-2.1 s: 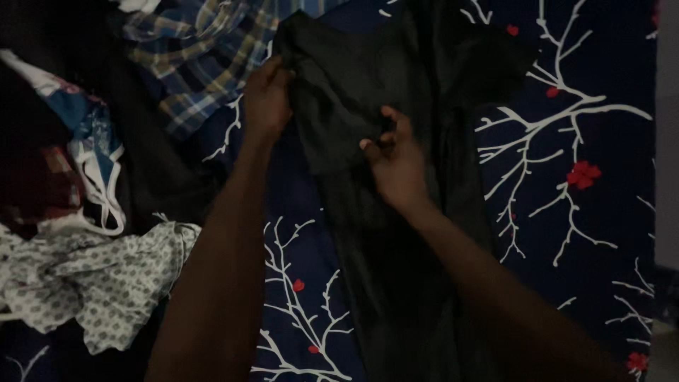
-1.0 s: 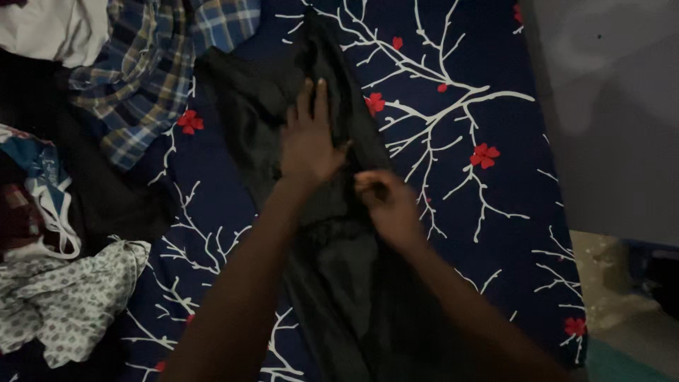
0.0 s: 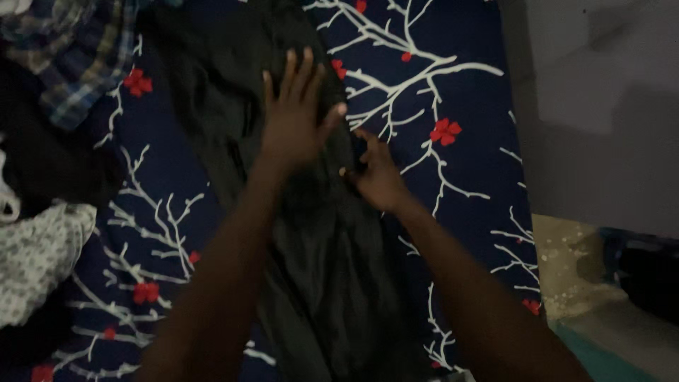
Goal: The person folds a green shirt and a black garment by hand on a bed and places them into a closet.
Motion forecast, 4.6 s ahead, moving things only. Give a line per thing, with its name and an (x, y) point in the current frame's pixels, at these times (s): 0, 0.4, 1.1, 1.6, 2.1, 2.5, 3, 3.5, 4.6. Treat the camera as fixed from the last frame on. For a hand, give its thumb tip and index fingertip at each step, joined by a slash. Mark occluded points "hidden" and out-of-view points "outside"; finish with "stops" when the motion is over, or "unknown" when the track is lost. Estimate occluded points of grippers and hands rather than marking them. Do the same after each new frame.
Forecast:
black garment: (308, 202) (304, 223) (335, 298) (351, 360) outside outside outside outside outside
left hand: (344, 113)/(314, 68) (283, 357)/(262, 350) outside outside outside outside outside outside outside
right hand: (342, 173)/(358, 131) (369, 280)/(386, 262) outside/(413, 368) outside outside outside outside outside outside

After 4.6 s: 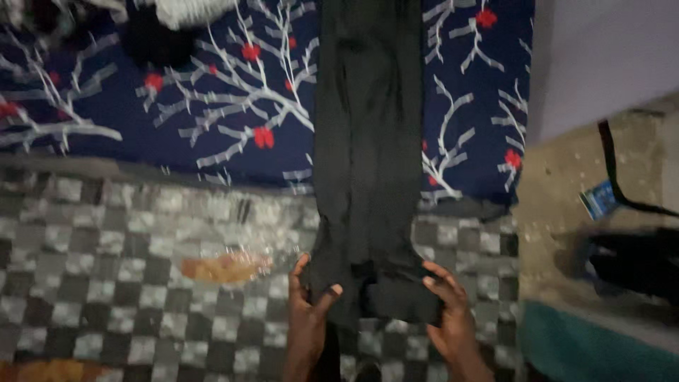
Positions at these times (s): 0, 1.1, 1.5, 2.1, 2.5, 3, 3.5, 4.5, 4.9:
black garment: (369, 159) outside (382, 2) outside (379, 11) (379, 19) (375, 42) (359, 141) (362, 67)
left hand: (339, 286)/(311, 258) outside outside outside outside (341, 13)/(327, 34) (335, 84)/(321, 101) (297, 224)/(300, 213) (310, 39)/(324, 46)
right hand: (432, 278)/(424, 266) outside outside outside outside (415, 13)/(439, 4) (412, 94)/(424, 101) (411, 211)/(417, 214) (417, 56)/(407, 64)

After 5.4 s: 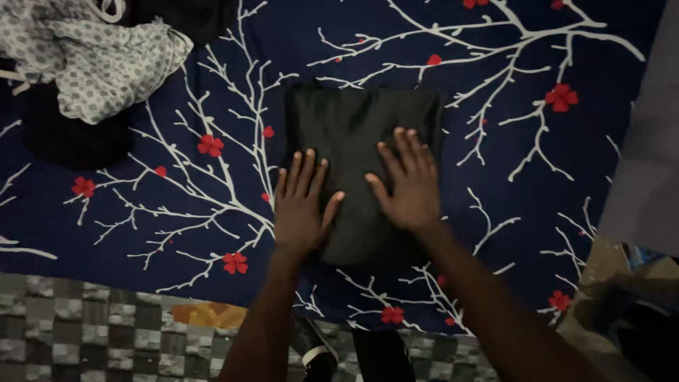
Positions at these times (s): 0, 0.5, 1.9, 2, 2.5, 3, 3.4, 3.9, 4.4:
black garment: (361, 172) (362, 179) (357, 239) (353, 261) (348, 267) outside outside outside outside
left hand: (339, 192)/(318, 158) (294, 203)/(278, 191) (287, 251)/(282, 259) (294, 277)/(285, 282) (302, 253)/(280, 260) outside outside unknown
right hand: (371, 175)/(386, 140) (402, 177)/(443, 154) (431, 250)/(442, 266) (416, 265)/(429, 279) (389, 252)/(405, 242) outside outside unknown

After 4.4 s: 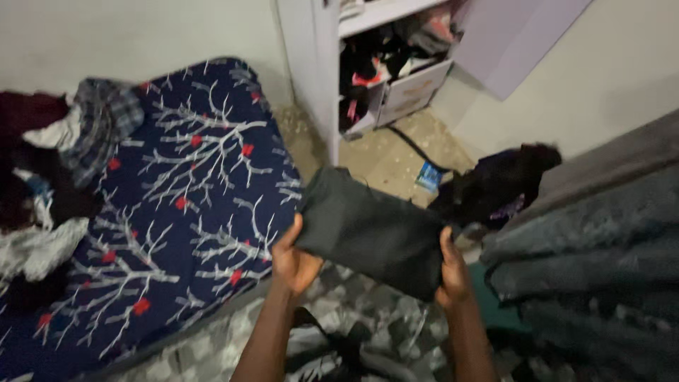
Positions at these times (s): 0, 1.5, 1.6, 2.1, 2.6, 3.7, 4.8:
black garment: (371, 233) outside outside outside outside outside outside
left hand: (295, 216)/(320, 204) outside outside outside outside outside outside
right hand: (448, 230)/(417, 224) outside/(451, 0) outside outside outside outside outside

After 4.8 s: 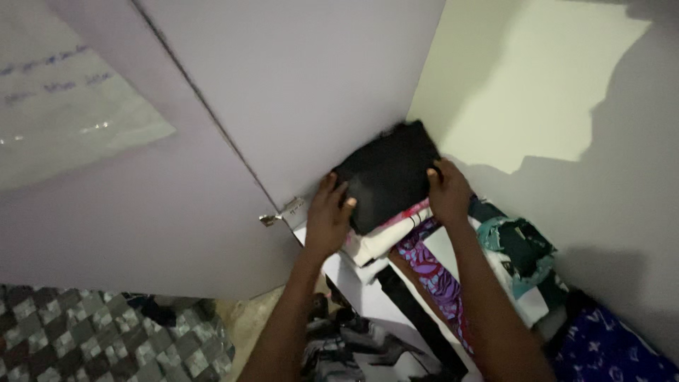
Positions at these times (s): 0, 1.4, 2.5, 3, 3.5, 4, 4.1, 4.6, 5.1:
black garment: (387, 175) (169, 270) hidden hidden hidden hidden hidden hidden hidden
left hand: (352, 200)/(346, 183) outside outside outside outside outside outside outside (126, 4)/(140, 12)
right hand: (428, 168)/(434, 160) (49, 304)/(35, 302) outside outside outside outside outside outside (96, 9)/(104, 15)

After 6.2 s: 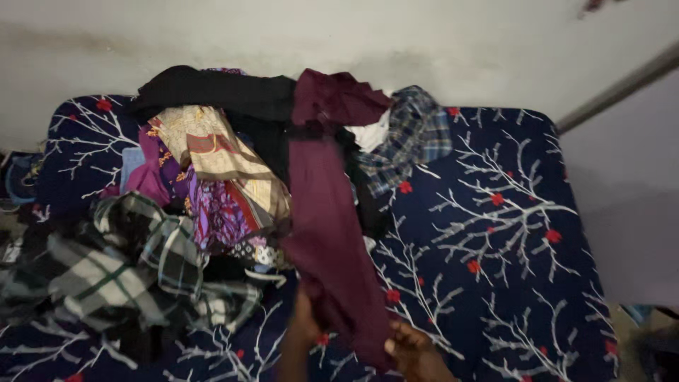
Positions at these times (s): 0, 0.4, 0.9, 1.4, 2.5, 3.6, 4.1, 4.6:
maroon garment: (334, 249) outside outside outside outside outside outside outside
left hand: (320, 280)/(335, 278) outside outside outside outside outside outside outside
right hand: (386, 336)/(384, 324) outside outside outside outside outside outside outside

